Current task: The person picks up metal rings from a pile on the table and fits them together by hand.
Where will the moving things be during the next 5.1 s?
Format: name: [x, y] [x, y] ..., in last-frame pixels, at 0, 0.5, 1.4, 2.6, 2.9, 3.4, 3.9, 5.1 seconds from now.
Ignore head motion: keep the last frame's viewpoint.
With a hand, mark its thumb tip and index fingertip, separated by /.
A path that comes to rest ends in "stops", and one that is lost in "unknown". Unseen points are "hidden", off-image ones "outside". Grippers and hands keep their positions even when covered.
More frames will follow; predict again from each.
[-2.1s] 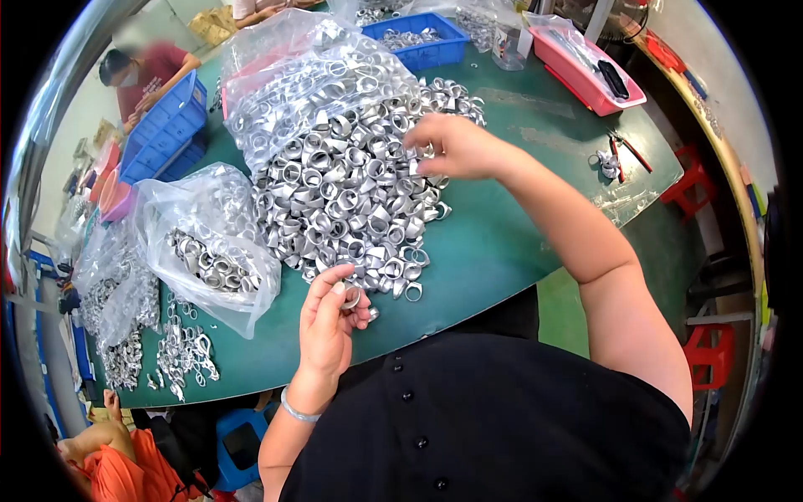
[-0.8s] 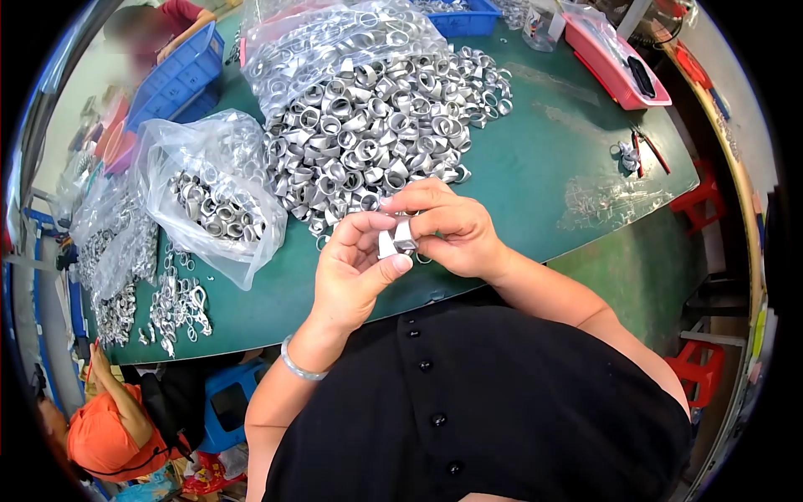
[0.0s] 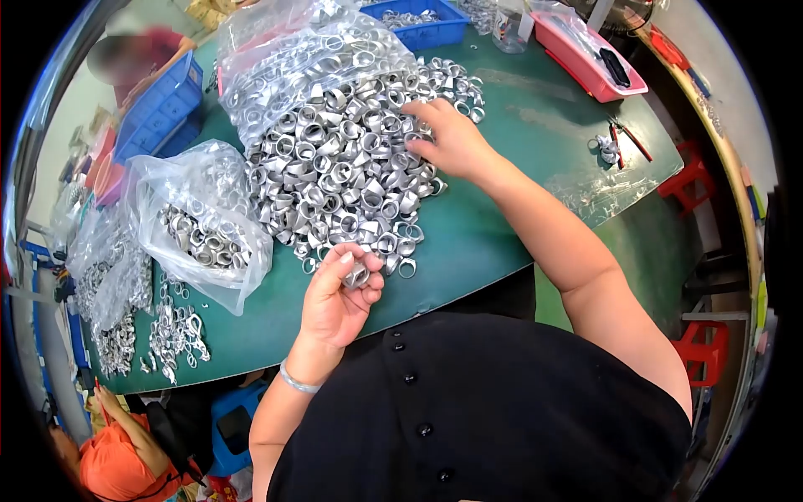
handful of silver rings: [356, 274] [369, 262] [371, 264] [359, 265] [369, 271] [358, 268] [359, 277] [353, 269]
silver signet ring: [412, 131] [423, 125] [375, 235] hidden hidden hidden hidden hidden
pair of silver signet rings: hidden hidden hidden [394, 173] [378, 206] [370, 236] [361, 262] hidden
left hand: [345, 260]/[357, 248] [359, 256]/[372, 233] [373, 249]/[369, 240] [352, 253]/[358, 225] [358, 238]/[384, 237] [369, 253]/[362, 233] [349, 250]/[365, 229] [346, 237]/[356, 219]
right hand: [416, 138]/[409, 116] [430, 135]/[422, 117] [395, 232]/[381, 223] [399, 174]/[391, 166] [386, 206]/[377, 197] [389, 243]/[380, 226] [380, 271]/[368, 253] [400, 205]/[387, 199]

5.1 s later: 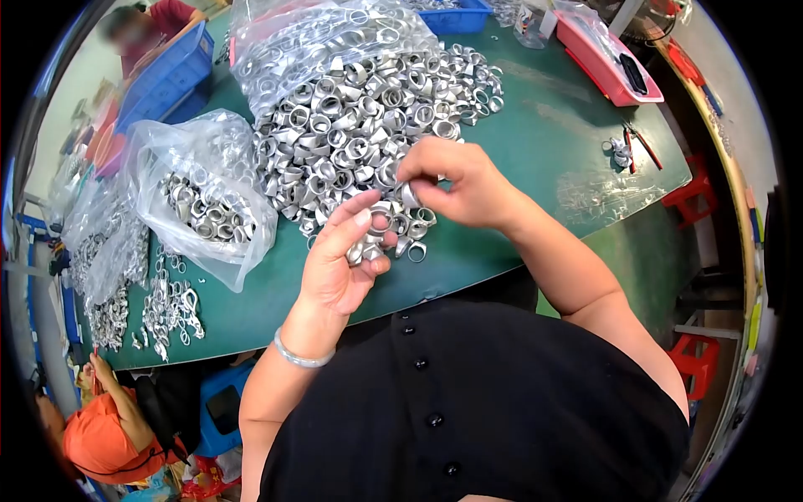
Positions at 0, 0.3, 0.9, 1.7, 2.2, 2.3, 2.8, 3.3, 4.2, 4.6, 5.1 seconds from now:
handful of silver rings: [365, 248] [369, 241] [362, 246] [378, 275] [153, 218] [158, 194] hidden hidden hidden hidden hidden
silver signet ring: [409, 195] [393, 221] [401, 218] [375, 227] hidden hidden hidden hidden hidden hidden hidden
silver signet ring: hidden [512, 194] [512, 194] [512, 194] [512, 194] [517, 194] [467, 131] hidden hidden hidden hidden
handful of silver rings: hidden hidden hidden hidden hidden hidden hidden [451, 132] [398, 221] [377, 254] [358, 250]
left hand: [360, 214]/[371, 197] [364, 209]/[372, 202] [354, 218]/[371, 210] [365, 232]/[389, 233] [133, 195]/[136, 180] [171, 184]/[161, 174] [233, 202]/[226, 180] [365, 227]/[377, 211] [386, 235]/[388, 214] [373, 241]/[386, 232] [343, 234]/[359, 221]
right hand: [419, 185]/[407, 178] [406, 212]/[391, 202] [402, 208]/[394, 195] [389, 232]/[381, 222] [513, 184]/[512, 162] [514, 201]/[512, 178] [458, 142]/[458, 114] [459, 148]/[446, 122] [407, 235]/[399, 184] [397, 164]/[394, 139] [389, 152]/[392, 139]

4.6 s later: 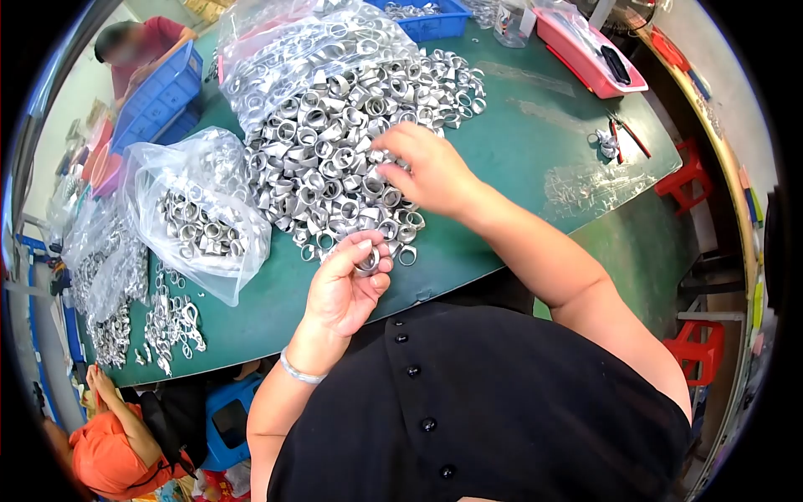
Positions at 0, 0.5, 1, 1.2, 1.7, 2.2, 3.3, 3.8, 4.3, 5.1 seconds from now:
handful of silver rings: [366, 259] [348, 255] [332, 264] [331, 264] [337, 258] [351, 261] [336, 267] [333, 261] [331, 266] [339, 270]
pair of silver signet rings: hidden hidden hidden [338, 175] [353, 225] [344, 233] hidden hidden hidden hidden
silver signet ring: hidden hidden hidden hidden hidden hidden [350, 124] [331, 145] [330, 137] hidden
left hand: [362, 246]/[374, 236] [333, 241]/[347, 228] [327, 238]/[337, 229] [321, 230]/[340, 225] [321, 229]/[339, 232] [315, 232]/[345, 226] [313, 234]/[334, 241] [305, 225]/[336, 228] [308, 229]/[335, 234] [315, 234]/[336, 231]
right hand: [382, 171]/[377, 147] [374, 159]/[376, 147] [356, 171]/[349, 150] [351, 188]/[335, 166] [368, 247]/[337, 208] [357, 238]/[339, 191] [352, 131]/[344, 111] [346, 132]/[322, 127] [335, 143]/[336, 134] [345, 138]/[329, 122]

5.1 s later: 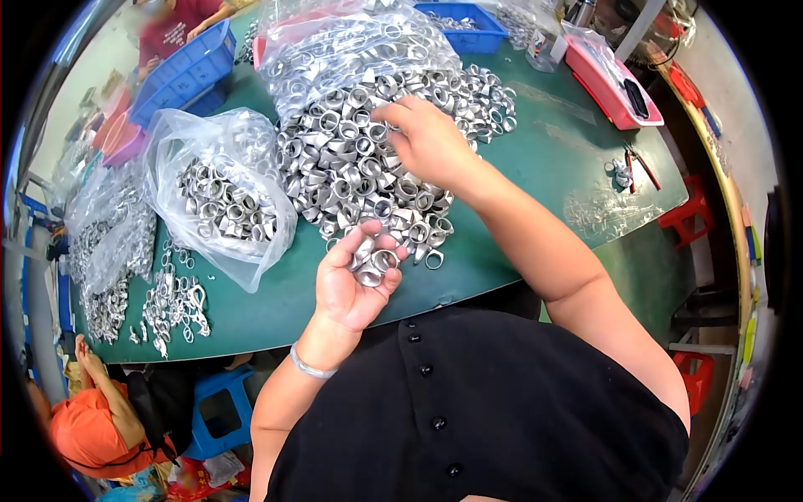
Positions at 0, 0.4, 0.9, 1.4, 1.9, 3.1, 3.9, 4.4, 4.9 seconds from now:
silver signet ring: [378, 131] [381, 131] [396, 164] [381, 143] hidden hidden hidden hidden hidden
silver signet ring: hidden hidden hidden hidden hidden [407, 148] [417, 165] [392, 160] hidden
right hand: [392, 136]/[379, 119] [389, 148]/[375, 122] [416, 162]/[395, 140] [389, 157]/[380, 140] [386, 141]/[381, 133] [415, 151]/[412, 140] [429, 181]/[421, 140] [398, 167]/[397, 155] [447, 162]/[438, 156]

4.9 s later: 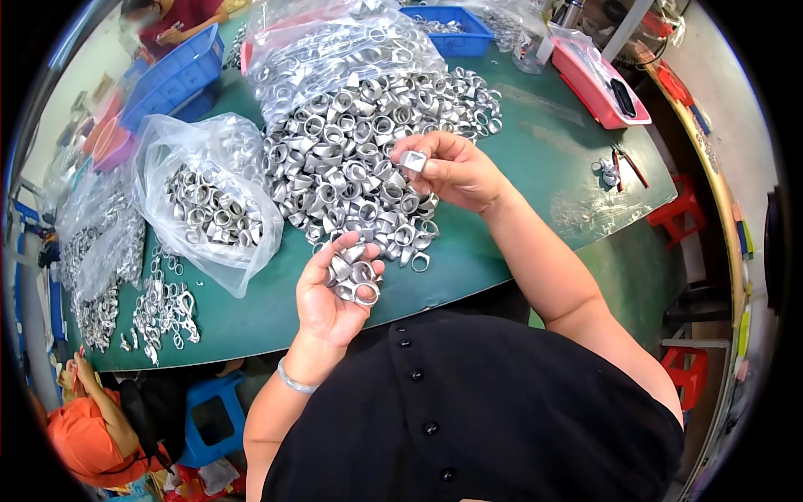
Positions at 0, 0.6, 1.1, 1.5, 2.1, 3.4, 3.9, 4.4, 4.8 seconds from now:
handful of silver rings: [353, 275] [358, 271] [356, 277] [351, 290] [344, 294] [132, 217] hidden hidden hidden
silver signet ring: [413, 161] [428, 163] [341, 291] [338, 308] [332, 310] hidden hidden hidden hidden
silver signet ring: hidden hidden hidden hidden hidden [368, 285] [368, 285] [375, 283] [412, 251]
left hand: [325, 243]/[352, 235] [328, 239]/[357, 233] [321, 241]/[353, 229] [321, 253]/[353, 246] [315, 258]/[346, 250] [104, 217]/[117, 200] [174, 203]/[180, 182] [314, 292]/[321, 285] [335, 290]/[342, 281]
right hand: [430, 165]/[421, 159] [439, 139]/[411, 130] [368, 229]/[353, 213] [418, 169]/[410, 163] [389, 175]/[386, 167] [170, 200]/[180, 177] [360, 223]/[351, 212] [374, 276]/[366, 272] [410, 244]/[395, 240]

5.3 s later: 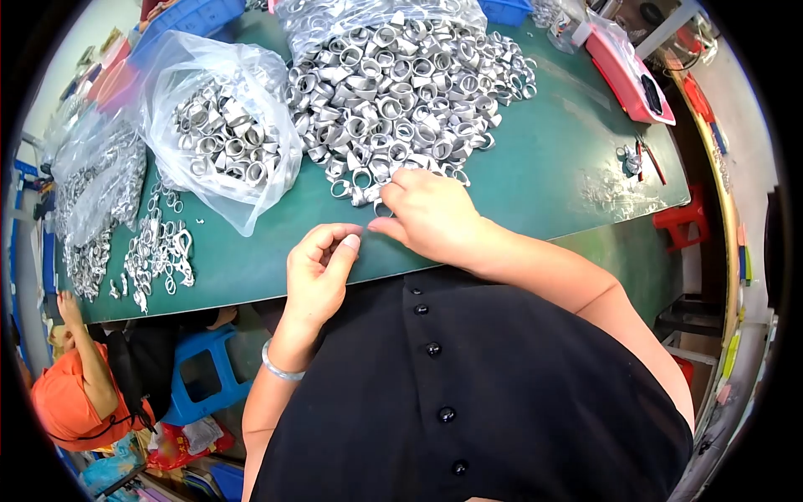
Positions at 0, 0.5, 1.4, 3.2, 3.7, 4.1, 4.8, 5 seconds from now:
handful of silver rings: hidden hidden [410, 218] hidden [388, 258] [395, 256] [409, 253] [399, 255]
silver signet ring: hidden hidden hidden [454, 185] [484, 172] [510, 171] [411, 266] [403, 267]
right hand: [384, 227]/[394, 203] [405, 220]/[405, 205] [427, 236]/[427, 227] [458, 192]/[459, 177] [488, 165]/[478, 166] [523, 154]/[501, 147] [460, 207]/[446, 186] [479, 188]/[472, 173]

